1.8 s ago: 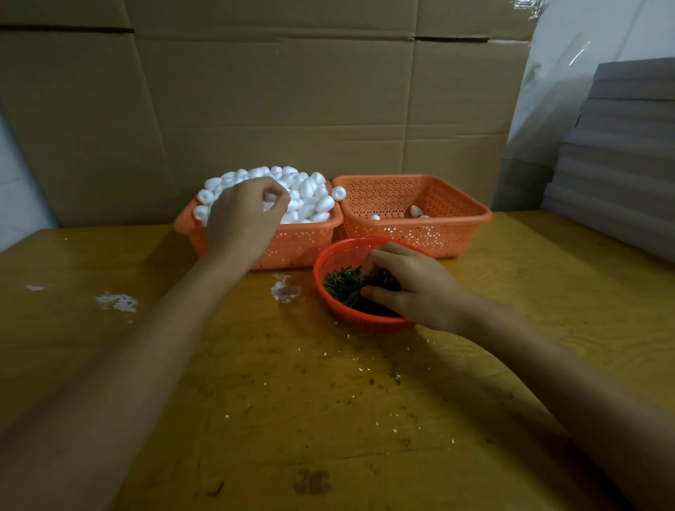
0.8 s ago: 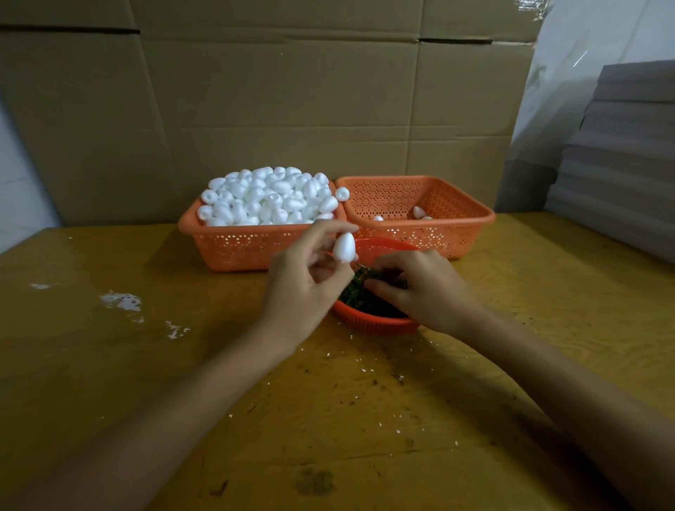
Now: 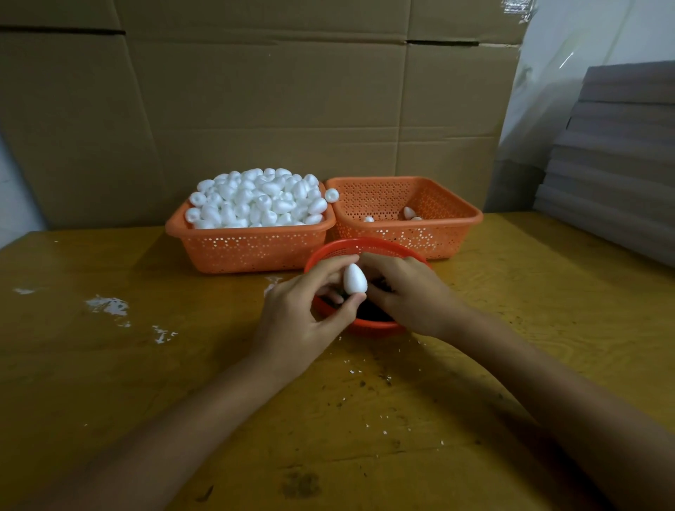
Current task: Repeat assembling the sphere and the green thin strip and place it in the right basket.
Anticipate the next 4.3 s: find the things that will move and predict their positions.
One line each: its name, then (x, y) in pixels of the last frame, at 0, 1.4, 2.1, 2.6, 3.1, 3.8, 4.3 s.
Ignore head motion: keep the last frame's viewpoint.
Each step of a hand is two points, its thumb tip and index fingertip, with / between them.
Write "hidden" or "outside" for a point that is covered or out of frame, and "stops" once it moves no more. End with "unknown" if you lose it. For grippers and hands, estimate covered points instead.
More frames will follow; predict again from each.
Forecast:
white foam egg: (355, 279) (329, 264) (337, 274) (337, 275) (342, 276) (342, 268) (337, 263)
left hand: (358, 291)/(353, 254) (339, 279)/(326, 252) (344, 286)/(333, 263) (338, 287)/(339, 269) (341, 290)/(346, 269) (340, 285)/(343, 256) (337, 276)/(338, 251)

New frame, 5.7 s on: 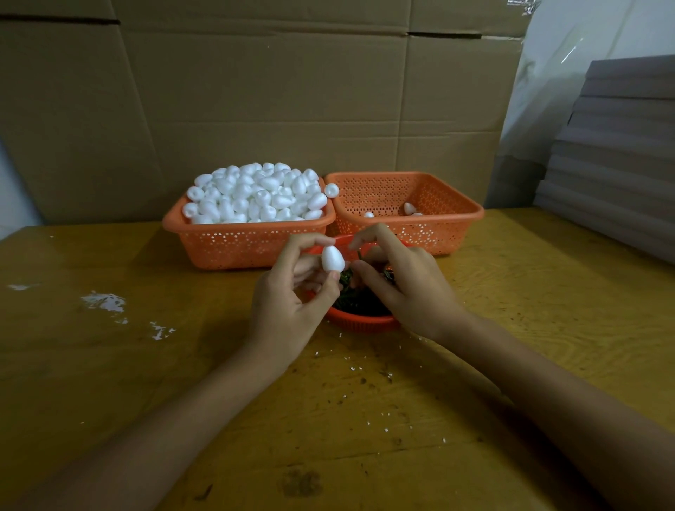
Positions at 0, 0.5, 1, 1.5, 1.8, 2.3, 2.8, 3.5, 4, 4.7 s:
white foam egg: (332, 259) (333, 266) (339, 274) (345, 280) (347, 280) (329, 262) (310, 247) (313, 252) (326, 259) (329, 262)
thin green stem: (359, 254) (358, 255) (358, 256) (357, 258) (356, 258) hidden hidden (359, 252) (349, 258) (350, 265)
left hand: (338, 271)/(334, 243) (340, 281)/(331, 257) (347, 285)/(342, 269) (356, 292)/(351, 273) (360, 291)/(353, 269) (337, 266)/(336, 253) (312, 249)/(309, 240) (314, 247)/(312, 244) (330, 257)/(325, 251) (337, 260)/(323, 255)
right hand: (356, 263)/(356, 248) (356, 265)/(358, 247) (355, 265)/(358, 247) (354, 267)/(359, 249) (353, 268)/(358, 250) (351, 271)/(356, 266) (355, 262)/(353, 260) (369, 253)/(367, 249) (363, 265)/(358, 257) (359, 272)/(357, 263)

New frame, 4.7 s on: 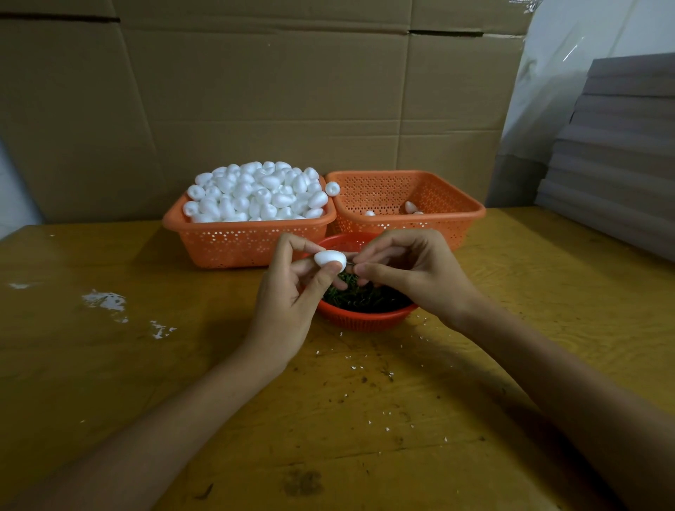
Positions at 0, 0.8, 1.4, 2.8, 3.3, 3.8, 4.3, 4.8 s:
white foam egg: (330, 260) (334, 263) (338, 267) (338, 271) (344, 282) (351, 284) (355, 279) (348, 273)
left hand: (338, 258)/(324, 254) (339, 263)/(326, 261) (343, 267)/(341, 250) (336, 279)/(343, 262) (334, 288)/(356, 280) (344, 292)/(348, 249) (350, 285)/(351, 264) (343, 278)/(359, 257)
right hand: (360, 271)/(358, 261) (361, 274)/(361, 266) (346, 292)/(358, 266) stops

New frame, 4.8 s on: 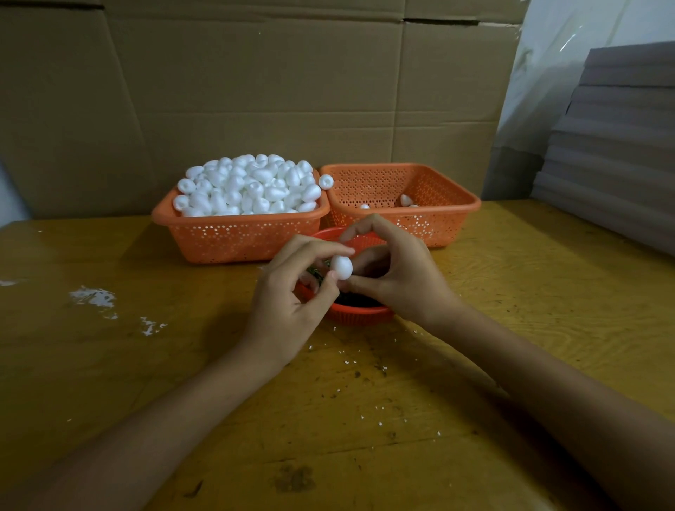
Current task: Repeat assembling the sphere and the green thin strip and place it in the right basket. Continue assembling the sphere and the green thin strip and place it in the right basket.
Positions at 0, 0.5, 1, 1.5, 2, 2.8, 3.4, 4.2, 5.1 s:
white foam egg: (341, 267) (326, 256) (321, 251) (325, 252) (338, 254) (348, 262) (338, 257) (442, 193) hidden
thin green stem: hidden hidden (339, 256) hidden hidden hidden hidden (442, 206) hidden
left hand: (335, 272)/(351, 250) (323, 263)/(327, 245) (318, 259)/(323, 239) (320, 257)/(328, 238) (332, 264)/(321, 221) (341, 273)/(341, 242) (336, 264)/(339, 235) (332, 263)/(331, 237) (333, 265)/(333, 248)
right hand: (335, 284)/(348, 245) (336, 275)/(353, 259) (347, 262)/(349, 250) (347, 261)/(366, 242) (341, 273)/(361, 244) (342, 271)/(357, 237) (340, 282)/(353, 239) (431, 203)/(455, 197) (379, 223)/(379, 212)

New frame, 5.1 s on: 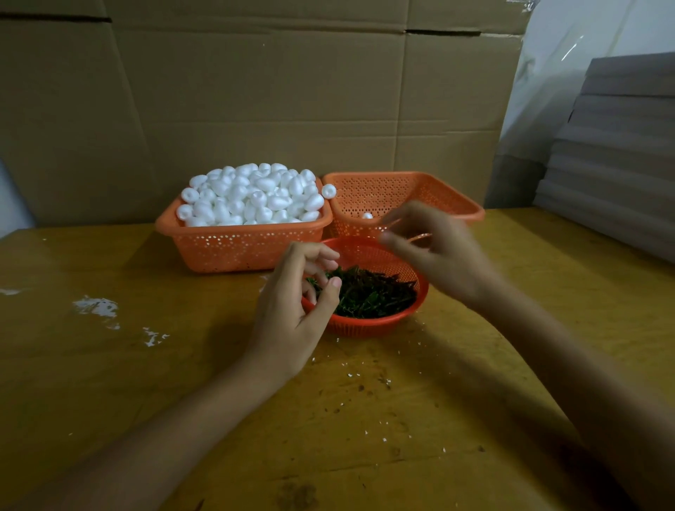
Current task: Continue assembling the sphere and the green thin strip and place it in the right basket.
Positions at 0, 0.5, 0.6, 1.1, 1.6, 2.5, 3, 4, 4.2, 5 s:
left hand: (337, 276)/(336, 259) (336, 279)/(338, 267) (337, 279)/(338, 268) (339, 283)/(342, 272) (318, 253)/(317, 233) (276, 217)/(267, 213) (246, 197)/(248, 173) (306, 263)/(317, 239) (307, 264)/(310, 240) (311, 264)/(310, 237)
right hand: (382, 234)/(382, 223) (347, 298)/(338, 292) (348, 297)/(339, 291) (349, 297)/(343, 293) (350, 298)/(345, 291) (352, 299)/(343, 293) (352, 298)/(343, 293) (352, 299)/(344, 292) (351, 299)/(344, 292) (349, 305)/(345, 296)

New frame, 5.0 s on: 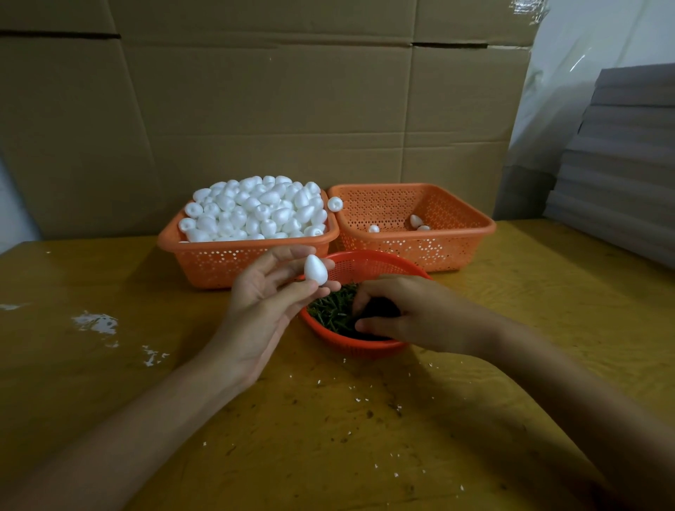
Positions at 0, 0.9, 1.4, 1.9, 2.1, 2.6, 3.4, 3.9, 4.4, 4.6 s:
white foam egg: (315, 270) (319, 270) (318, 272) (319, 271) (320, 272) (328, 280) (327, 288) (327, 286) (317, 282) (319, 282)
thin green stem: hidden (385, 259) (354, 273) (347, 279) (343, 283) (348, 288) hidden hidden hidden hidden
left hand: (317, 282)/(316, 253) (321, 281)/(318, 250) (323, 284)/(315, 254) (321, 282)/(310, 257) (322, 284)/(311, 256) (339, 296)/(324, 265) (342, 292)/(327, 251) (338, 288)/(315, 260) (323, 281)/(311, 256) (326, 287)/(309, 257)
right hand: (357, 323)/(352, 314) (393, 246)/(374, 252) (367, 278)/(363, 267) (360, 286)/(358, 282) (359, 290)/(355, 285) (357, 292)/(371, 277) (350, 304)/(366, 289) (350, 304)/(364, 292) (353, 301)/(363, 294) (355, 302)/(358, 290)

